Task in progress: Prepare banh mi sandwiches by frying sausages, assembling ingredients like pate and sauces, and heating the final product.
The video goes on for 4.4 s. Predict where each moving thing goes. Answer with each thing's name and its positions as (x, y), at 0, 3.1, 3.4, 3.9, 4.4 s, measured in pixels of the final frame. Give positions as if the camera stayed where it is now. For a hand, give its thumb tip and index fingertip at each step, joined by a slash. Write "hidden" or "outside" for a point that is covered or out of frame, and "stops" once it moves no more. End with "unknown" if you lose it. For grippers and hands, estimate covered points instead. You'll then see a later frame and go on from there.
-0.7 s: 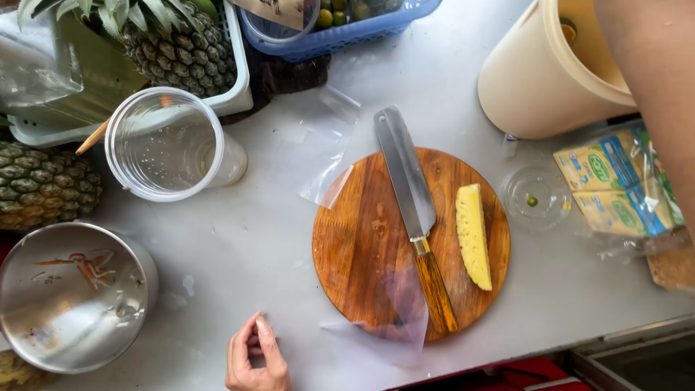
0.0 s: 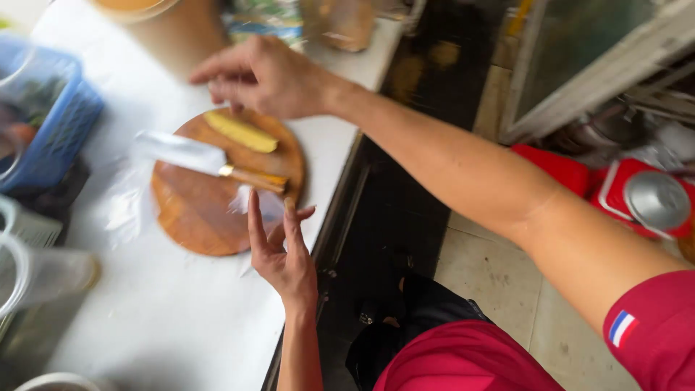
right hand: (253, 94)/(233, 83) outside outside outside outside

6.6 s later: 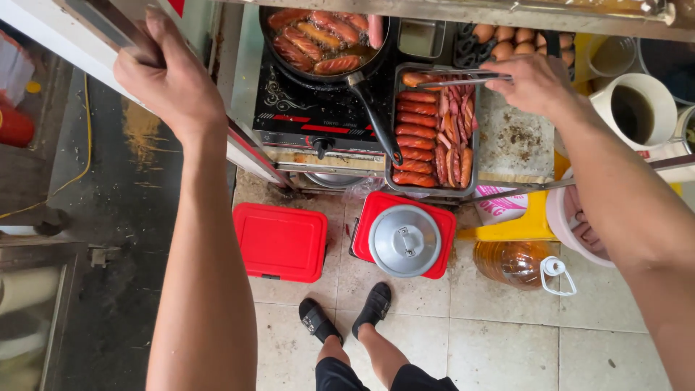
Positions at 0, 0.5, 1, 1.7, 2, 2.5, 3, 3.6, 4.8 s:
metal tongs: (462, 77) (457, 77) (428, 27) (348, 22) (347, 29) (350, 32) (339, 44) (316, 35) (459, 64)
reddish scored sausage: hidden hidden hidden (300, 31) (300, 31) (312, 37) (301, 49) (277, 45) (418, 70)
left hand: (151, 12)/(168, 63) (152, 8)/(169, 68) (154, 11)/(176, 78) (169, 19)/(178, 63) (175, 18)/(183, 67) (166, 15)/(182, 71) (164, 14)/(181, 66) (172, 16)/(192, 38) (152, 15)/(179, 69)
right hand: (488, 85)/(483, 67) (479, 84)/(471, 66) (454, 44)/(454, 20) (363, 31)/(357, 37) (363, 35)/(362, 36) (364, 42)/(365, 27) (358, 48)/(356, 32) (334, 47)/(333, 33) (479, 73)/(473, 56)

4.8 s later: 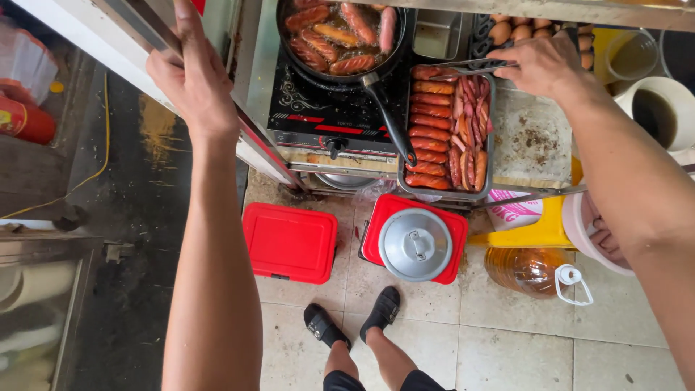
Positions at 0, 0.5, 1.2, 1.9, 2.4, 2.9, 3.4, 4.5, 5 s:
metal tongs: (476, 67) (436, 43) (378, 28) (456, 60) (480, 179) (387, 73) (353, 68) (350, 13) (358, 20)
golden-orange fried sausage: (336, 34) (336, 34) (327, 20) (400, 44) (430, 175) stops
left hand: (179, 14)/(202, 68) (199, 21)/(212, 66) (194, 16)/(215, 72) (193, 23)/(217, 84) (191, 26)/(205, 80) (223, 32)/(232, 56) (209, 26)/(228, 49) (188, 16)/(214, 76) (186, 19)/(214, 78)
right hand: (497, 76)/(491, 60) (457, 62)/(456, 44) (398, 44)/(397, 32) (477, 79)/(480, 60) (506, 194)/(497, 172) (406, 85)/(405, 72) (365, 87)/(365, 66) (373, 18)/(365, 2) (382, 31)/(383, 28)

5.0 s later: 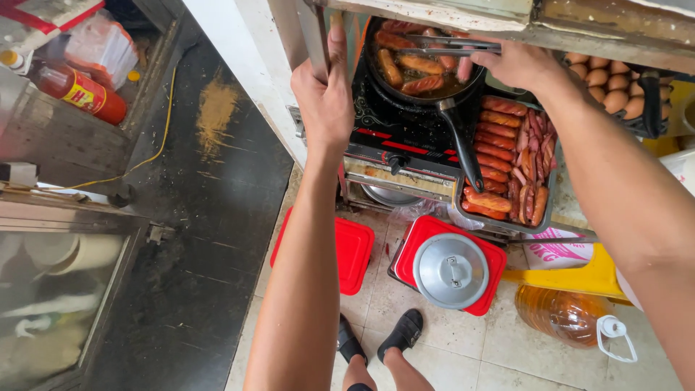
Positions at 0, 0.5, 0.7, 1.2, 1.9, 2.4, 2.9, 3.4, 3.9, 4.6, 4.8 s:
metal tongs: (450, 46) (461, 53) (464, 54) (465, 62) (495, 53) (498, 60) (498, 58) (577, 162) (573, 140) (481, 44) (485, 51)
golden-orange fried sausage: (421, 64) (421, 64) (421, 64) (424, 62) (455, 49) (453, 51) (452, 48) (504, 145) (492, 186) stops
left hand: (334, 31)/(336, 85) (334, 32)/(338, 85) (334, 33)/(337, 86) (335, 34)/(336, 91) (334, 36)/(339, 50) (334, 33)/(350, 72) (333, 30)/(337, 86) (326, 32)/(335, 82) (327, 34)/(331, 91) (335, 30)/(339, 83) (335, 31)/(336, 86)
right hand: (472, 58)/(472, 55) (485, 52)/(473, 66) (488, 50)/(482, 64) (487, 75)/(478, 60) (512, 60)/(534, 31) (512, 77)/(520, 52) (513, 74)/(521, 50) (598, 177)/(598, 153) (594, 169)/(593, 143) (502, 52)/(506, 48) (510, 53)/(505, 60)

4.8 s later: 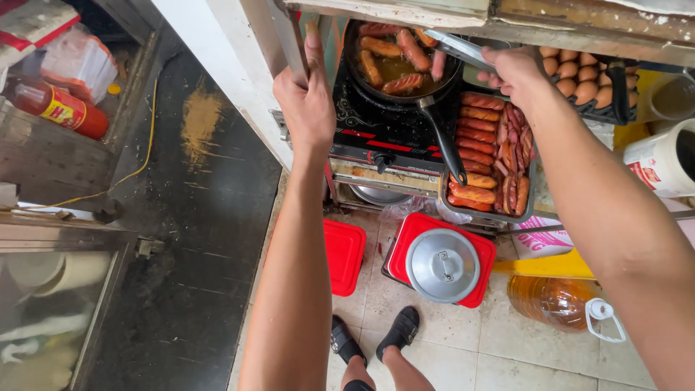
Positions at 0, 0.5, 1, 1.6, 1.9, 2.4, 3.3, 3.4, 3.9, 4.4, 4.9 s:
metal tongs: (460, 50) (422, 42) (436, 74) (437, 77) (449, 75) (440, 49) (436, 41) (450, 54) (551, 160) (540, 109) (452, 69)
pinkish-red scored sausage: (413, 50) (413, 50) (413, 50) (413, 50) (413, 50) (417, 47) (388, 40) (399, 50) (485, 157) (477, 165) (477, 165)
scored sausage with one golden side: (403, 84) (403, 84) (401, 86) (402, 83) (399, 80) (400, 69) stops
left hand: (311, 37)/(316, 90) (313, 40)/(320, 93) (313, 43)/(321, 84) (313, 41)/(320, 89) (312, 40)/(318, 90) (311, 43)/(318, 92) (312, 43)/(315, 90) (311, 44)/(316, 90) (302, 41)/(304, 95) (301, 44)/(304, 98) (308, 43)/(326, 73)
right hand: (484, 50)/(480, 58) (441, 58)/(440, 52) (458, 82)/(456, 61) (466, 85)/(452, 67) (473, 80)/(467, 62) (456, 55)/(465, 38) (451, 51)/(456, 47) (474, 59)/(478, 46) (581, 172)/(577, 151) (561, 133)/(560, 113) (462, 81)/(473, 82)

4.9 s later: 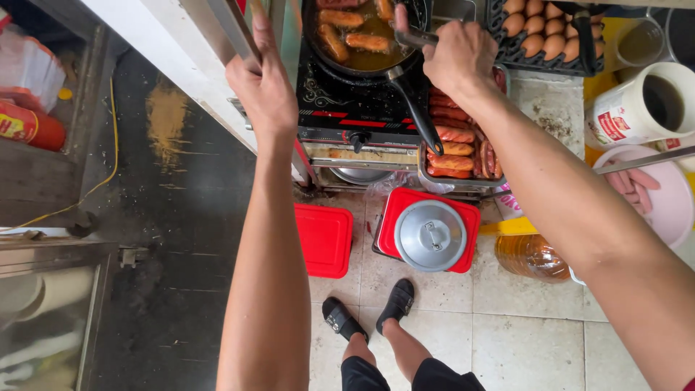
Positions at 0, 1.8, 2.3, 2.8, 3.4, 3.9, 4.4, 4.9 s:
metal tongs: (418, 38) hidden hidden (414, 4) (404, 27) (405, 13) (410, 14) (492, 38)
scored sausage with one golden side: (367, 42) (367, 42) (367, 42) (367, 42) (364, 36) (376, 26) (379, 24) (425, 37)
sausage with one pale pink side: (401, 23) (393, 40) stops
left hand: (259, 24)/(284, 55) (265, 28)/(283, 65) (261, 29)/(274, 78) (261, 31)/(278, 72) (265, 31)/(282, 57) (264, 31)/(280, 73) (264, 29)/(280, 76) (263, 31)/(275, 83)

